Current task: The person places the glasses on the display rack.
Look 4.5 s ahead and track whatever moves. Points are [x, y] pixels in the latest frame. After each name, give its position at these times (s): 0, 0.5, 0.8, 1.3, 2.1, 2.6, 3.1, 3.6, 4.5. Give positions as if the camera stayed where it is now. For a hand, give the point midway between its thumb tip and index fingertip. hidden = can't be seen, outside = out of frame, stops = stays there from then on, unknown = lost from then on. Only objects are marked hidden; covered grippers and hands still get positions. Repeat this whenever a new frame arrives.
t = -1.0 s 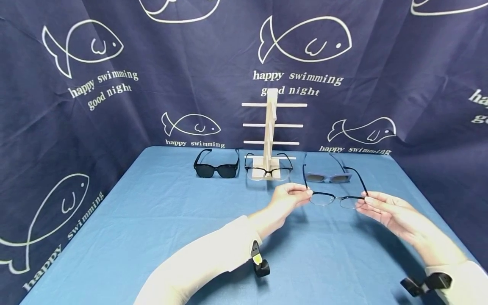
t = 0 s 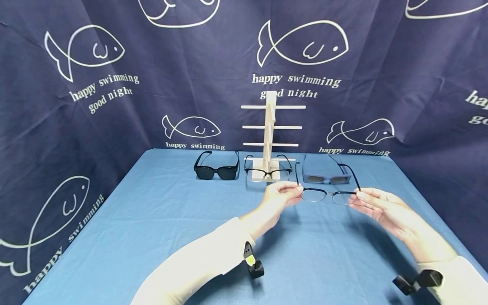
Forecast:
thin half-rim clear eyeglasses: [329, 194] [324, 191] [322, 189] [318, 187] [313, 184] [309, 182] [307, 182] [303, 181] [295, 178]
left hand: [308, 188] [302, 186] [300, 185] [295, 183] [291, 180] [287, 178] [284, 178] [280, 178] [274, 175]
right hand: [364, 195] [359, 192] [356, 190] [353, 188] [348, 184] [343, 183] [339, 182] [335, 179] [327, 177]

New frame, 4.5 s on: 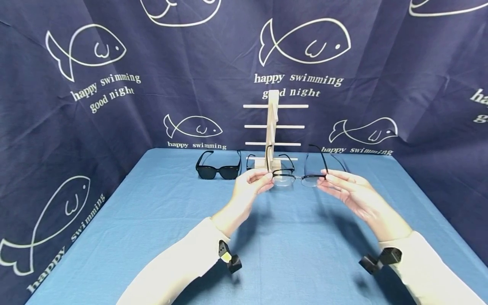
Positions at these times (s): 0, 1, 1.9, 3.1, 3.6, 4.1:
thin half-rim clear eyeglasses: [298, 178] [288, 171] [280, 169] [275, 163] [273, 161] [273, 160]
left hand: [276, 174] [265, 169] [260, 166] [256, 160] stops
right hand: [331, 177] [317, 169] [310, 166] [304, 161] [301, 159] [301, 159]

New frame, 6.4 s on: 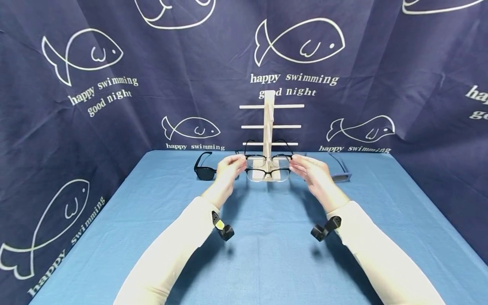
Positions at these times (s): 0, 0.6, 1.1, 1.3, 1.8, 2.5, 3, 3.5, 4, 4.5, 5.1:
left hand: [250, 158] [242, 160] [243, 163] [244, 165] [250, 168] [263, 168] [276, 169] [287, 172] [297, 174] [305, 176] [309, 178]
right hand: [299, 158] [304, 159] [309, 161] [311, 162] [318, 164] [326, 167] [335, 167] [341, 168] [345, 168] [351, 167] [357, 164]

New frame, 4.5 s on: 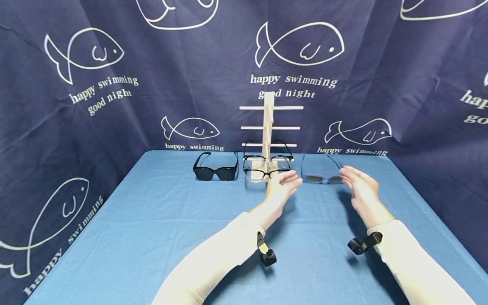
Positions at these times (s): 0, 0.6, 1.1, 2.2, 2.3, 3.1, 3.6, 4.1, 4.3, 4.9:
blue-framed sunglasses: [325, 180] [325, 180] [325, 180] [325, 177] [326, 178] [325, 177] [327, 179] [330, 181] [332, 181] [335, 181]
left hand: [304, 176] [308, 179] [312, 176] [311, 176] [311, 176] [311, 177] [313, 178] [315, 180] stops
right hand: [349, 168] [355, 165] [355, 168] [351, 172] [351, 173] [351, 174] [349, 176] [353, 179] [356, 181] [362, 181]

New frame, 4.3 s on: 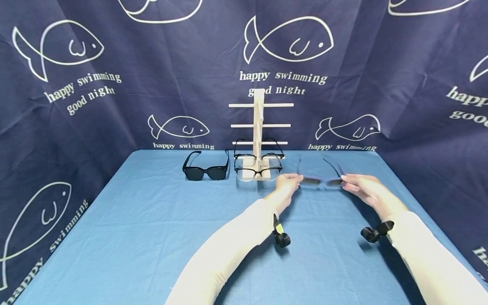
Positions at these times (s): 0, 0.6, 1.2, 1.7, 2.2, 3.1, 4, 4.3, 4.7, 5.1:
blue-framed sunglasses: [323, 181] [326, 181] [330, 180] [332, 176] [334, 173] [336, 172] [330, 171] [327, 171] [323, 173] [318, 172]
left hand: [308, 177] [309, 176] [312, 174] [313, 170] [313, 167] [313, 165] [306, 165] [304, 163] [298, 164] [294, 164]
right hand: [347, 178] [353, 178] [358, 176] [362, 173] [365, 169] [367, 166] [363, 167] [362, 167] [357, 168] [353, 167]

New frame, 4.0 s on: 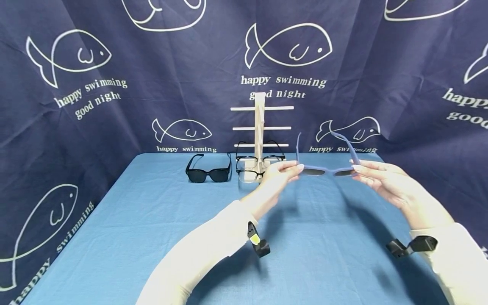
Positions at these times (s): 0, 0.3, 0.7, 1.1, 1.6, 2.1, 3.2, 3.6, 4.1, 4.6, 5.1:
blue-framed sunglasses: [329, 171] [327, 171] [322, 172] [318, 172] [315, 172] [310, 172] [292, 171] [288, 171] [282, 170] [277, 167] [272, 163]
left hand: [307, 165] [304, 164] [299, 165] [295, 165] [290, 166] [283, 167] [266, 168] [261, 168] [256, 166] [250, 163] [246, 159]
right hand: [362, 167] [361, 167] [356, 167] [352, 166] [348, 165] [342, 164] [328, 162] [323, 162] [319, 161] [312, 159] [307, 155]

